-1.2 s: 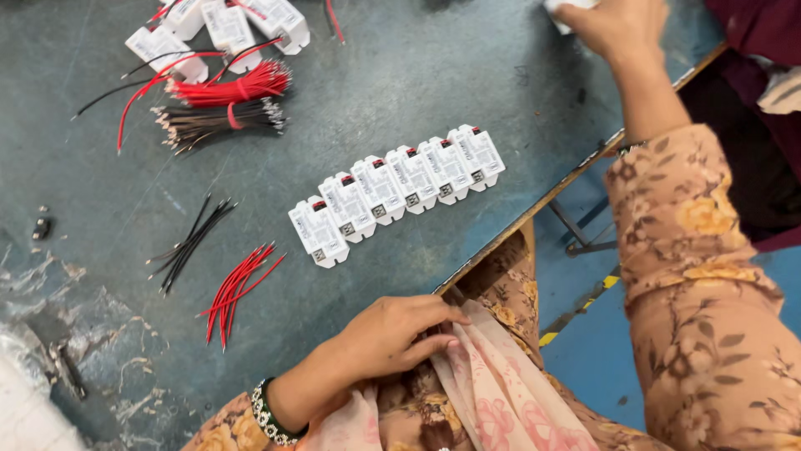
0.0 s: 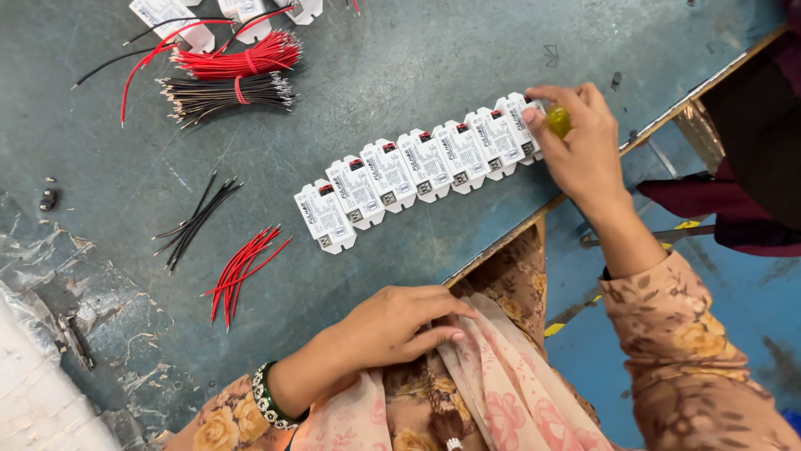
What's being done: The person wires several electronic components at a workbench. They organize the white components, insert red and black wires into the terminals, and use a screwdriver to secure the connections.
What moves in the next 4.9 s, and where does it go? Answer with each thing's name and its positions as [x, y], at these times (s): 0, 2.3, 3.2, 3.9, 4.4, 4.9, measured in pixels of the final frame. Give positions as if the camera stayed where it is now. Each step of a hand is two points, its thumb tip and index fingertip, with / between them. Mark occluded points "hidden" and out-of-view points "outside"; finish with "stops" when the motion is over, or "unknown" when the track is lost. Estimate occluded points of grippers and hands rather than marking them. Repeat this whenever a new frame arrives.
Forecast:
yellow-handled screwdriver: [558, 120] outside hidden [555, 276] [412, 296] [167, 251]
white driver module: [521, 125] [506, 98] stops
white driver module: hidden outside [398, 280] [342, 267] stops
white driver module: hidden hidden [428, 250] [383, 245] stops
left hand: [459, 335]/[474, 315] [419, 349]/[412, 329] [457, 345]/[409, 261] [428, 393]/[407, 365] [367, 300]/[377, 287] [189, 286]/[221, 271]
right hand: [529, 113]/[535, 91] outside [448, 268]/[400, 268] [615, 231]/[545, 268] [505, 347]/[404, 271] unknown

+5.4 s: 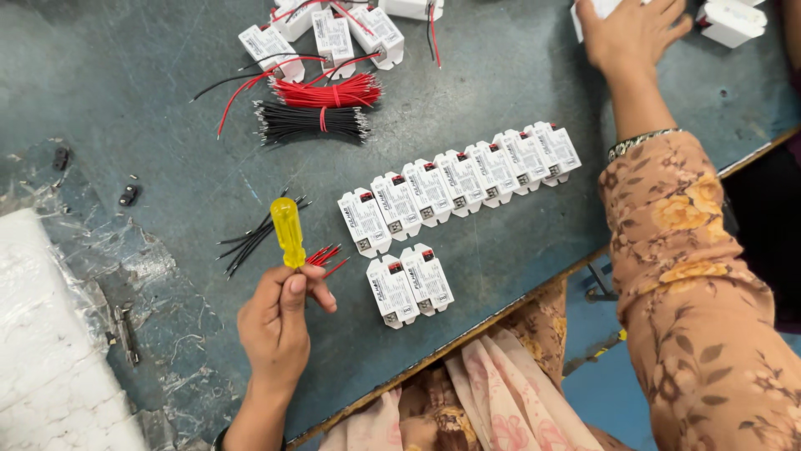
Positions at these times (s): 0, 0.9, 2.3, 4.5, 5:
yellow-handled screwdriver: [292, 246] [348, 249] [392, 243] [401, 259] [393, 249]
white driver module: [591, 15] [575, 35] [444, 259] stops
white driver module: hidden [591, 16] [480, 238] stops
white driver module: hidden hidden [514, 240] [526, 223] [526, 223]
white driver module: hidden hidden hidden [708, 41] [685, 79]
left hand: [299, 277]/[316, 272] [337, 283]/[349, 274] [379, 289]/[397, 290] [388, 290]/[397, 291] [380, 284]/[392, 284]
right hand: outside [553, 36]/outside [523, 217]/[512, 199] [693, 58]/[722, 38] [672, 99]/[680, 71]

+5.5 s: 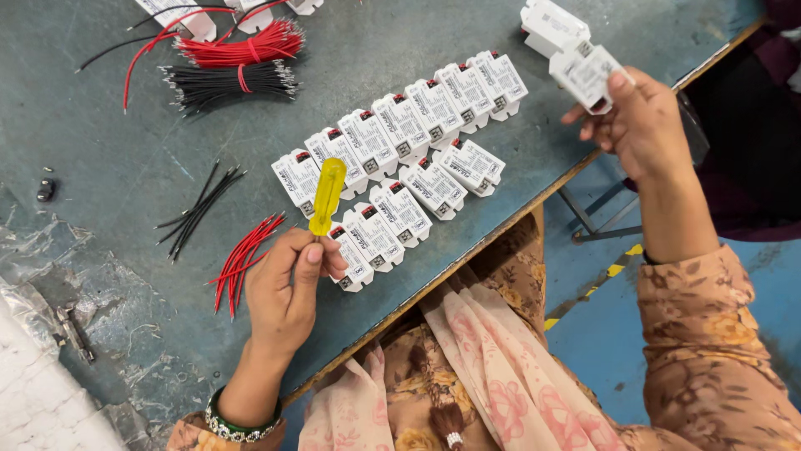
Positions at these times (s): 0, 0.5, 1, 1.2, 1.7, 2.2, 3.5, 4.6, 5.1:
yellow-handled screwdriver: [324, 210] [335, 204] [346, 216] [346, 218] [350, 224] [339, 221] [320, 216] [389, 283] [402, 255]
white driver module: [471, 167] [471, 167] [451, 170] [457, 176] [457, 176] [457, 176] [457, 176] [457, 176] [477, 171]
white driver module: [589, 76] [505, 148] [483, 151] [489, 157] [489, 157] [489, 157] [489, 157] [489, 157] [505, 151]
white driver module: [553, 26] [553, 26] [553, 26] [553, 26] [581, 70] [526, 132] [505, 176] [505, 176] [528, 151]
left hand: [316, 247]/[330, 247] [322, 241]/[336, 242] [329, 250]/[342, 249] [330, 251]/[342, 251] [329, 255]/[342, 255] [323, 253]/[335, 253] [306, 261]/[323, 258] [354, 305]/[361, 313] [366, 276]/[373, 282]
right hand: [617, 72]/[592, 84] [508, 126]/[520, 101] [485, 178]/[496, 138] [548, 71]/[558, 34] [630, 69]/[589, 62] [541, 132]/[560, 117] [519, 318]/[489, 313] [473, 208]/[501, 143] [482, 192]/[498, 146]

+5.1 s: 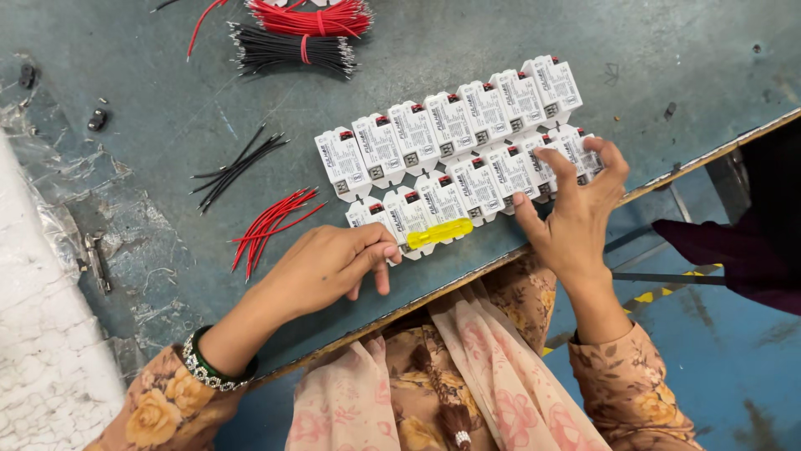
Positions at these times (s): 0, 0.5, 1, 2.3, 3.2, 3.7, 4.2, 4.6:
yellow-handled screwdriver: [427, 237] [426, 202] [477, 192] [727, 112] [651, 219] [604, 223] [518, 217] [495, 211]
small bunch of red wires: [269, 224] [269, 224] [269, 224] [269, 224] [310, 225] [311, 228] [414, 297] [416, 260]
white driver module: [484, 111] [477, 83] [452, 108] stops
white driver module: [518, 100] [511, 74] [487, 100] stops
white driver module: [553, 88] [552, 63] [528, 82] stops
white driver module: [372, 223] [372, 223] [372, 223] [372, 223] [372, 223] [372, 223] [372, 223] [362, 203]
white driver module: [513, 175] [506, 138] [492, 154] stops
white driver module: [543, 163] [535, 126] [528, 143] stops
white driver module: [578, 153] [575, 122] [576, 134] stops
left hand: [389, 249]/[392, 259] [390, 221]/[391, 232] [424, 213]/[438, 220] [386, 264]/[399, 251] [320, 228]/[303, 222] [317, 235]/[311, 223] [419, 301]/[412, 281] [407, 263]/[414, 250]
right hand: [514, 196]/[542, 152] [508, 164]/[536, 120] [541, 189]/[505, 150] [754, 93]/[724, 102] [710, 216]/[653, 197] [558, 221]/[576, 220] [470, 246]/[512, 204] [456, 223]/[498, 197]

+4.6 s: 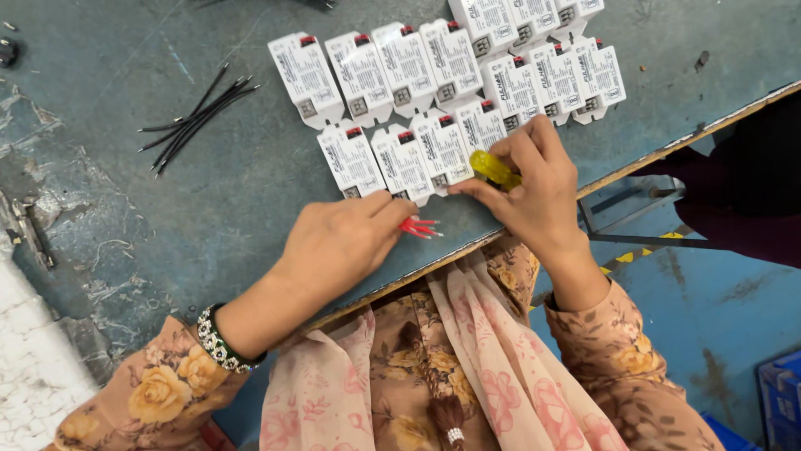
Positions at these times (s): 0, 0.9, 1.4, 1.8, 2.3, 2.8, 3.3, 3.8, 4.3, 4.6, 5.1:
yellow-handled screwdriver: [496, 172] [617, 116] [698, 173] [625, 118] [543, 135] [519, 149] [717, 157] [682, 174] [665, 150] [676, 151] [675, 150]
small bunch of red wires: [411, 225] [349, 213] [303, 224] [399, 273] [411, 225] [369, 214] [384, 199] [450, 193] [466, 164] [464, 161] [458, 159]
white driver module: [350, 160] [253, 163] stops
white driver module: [402, 164] [297, 154] stops
white driver module: [443, 150] [346, 143] stops
white driver module: [483, 130] [459, 131] [459, 131] [459, 131] [436, 139] [412, 126] [386, 117] stops
white driver module: [556, 80] [556, 80] [556, 80] [556, 80] [510, 109] [494, 118] [478, 116] stops
white driver module: [598, 76] [578, 85] [565, 93] [565, 93] [544, 103] [530, 114] [521, 130] stops
left hand: [399, 228]/[406, 214] [367, 226]/[367, 210] [369, 217]/[358, 198] [422, 264]/[436, 235] [428, 220]/[444, 172] [395, 204]/[415, 167] [416, 191]/[408, 184] [463, 191]/[458, 178] [483, 167]/[476, 149] [482, 174]/[472, 157] [487, 175]/[473, 157]
right hand: [453, 184]/[500, 156] [587, 101]/[601, 81] [702, 127]/[676, 125] [590, 108]/[591, 79] [511, 124]/[507, 90] [494, 137]/[488, 94] outside/[709, 135] outside/[674, 182] [784, 136]/[660, 155] [784, 144]/[665, 159] [780, 149]/[661, 161]

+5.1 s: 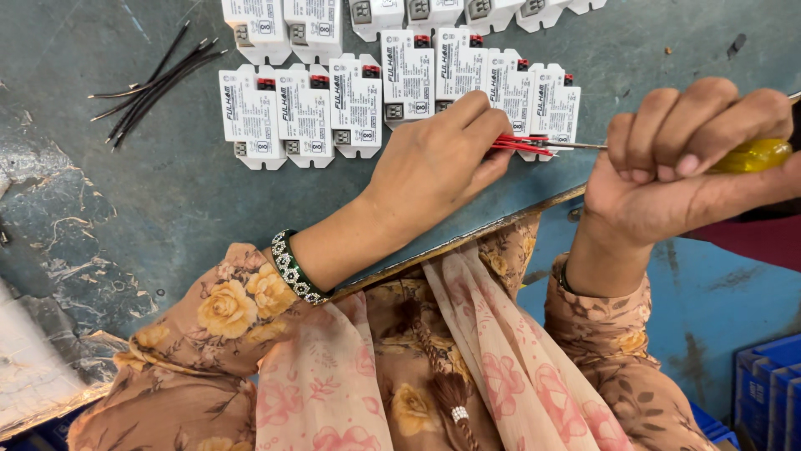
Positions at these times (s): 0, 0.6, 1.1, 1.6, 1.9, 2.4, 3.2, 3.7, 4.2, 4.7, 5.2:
yellow-handled screwdriver: [713, 154] [713, 150] [683, 159] [678, 161] [703, 128] [703, 122] [671, 135] [664, 131] [638, 152] [668, 121] [668, 109]
small bunch of red wires: [507, 143] [507, 142] [510, 144] [514, 144] [506, 124] [447, 144] [454, 139] [460, 134] [469, 145] [450, 105] [426, 104]
left hand: [508, 159]/[497, 137] [507, 157]/[495, 137] [509, 160]/[497, 136] [509, 158]/[497, 131] [514, 135]/[495, 125] [452, 158]/[447, 151] [458, 148]/[458, 126] [459, 145]/[458, 122] [469, 150]/[466, 129] [452, 116]/[432, 111] [437, 121]/[421, 102]
right hand: outside/[699, 165] outside/[696, 165] outside/[667, 168] [800, 159]/[655, 176] outside/[708, 144] outside/[704, 142] outside/[660, 153] [799, 119]/[645, 156] [763, 148]/[623, 171] outside/[665, 138] outside/[655, 128]

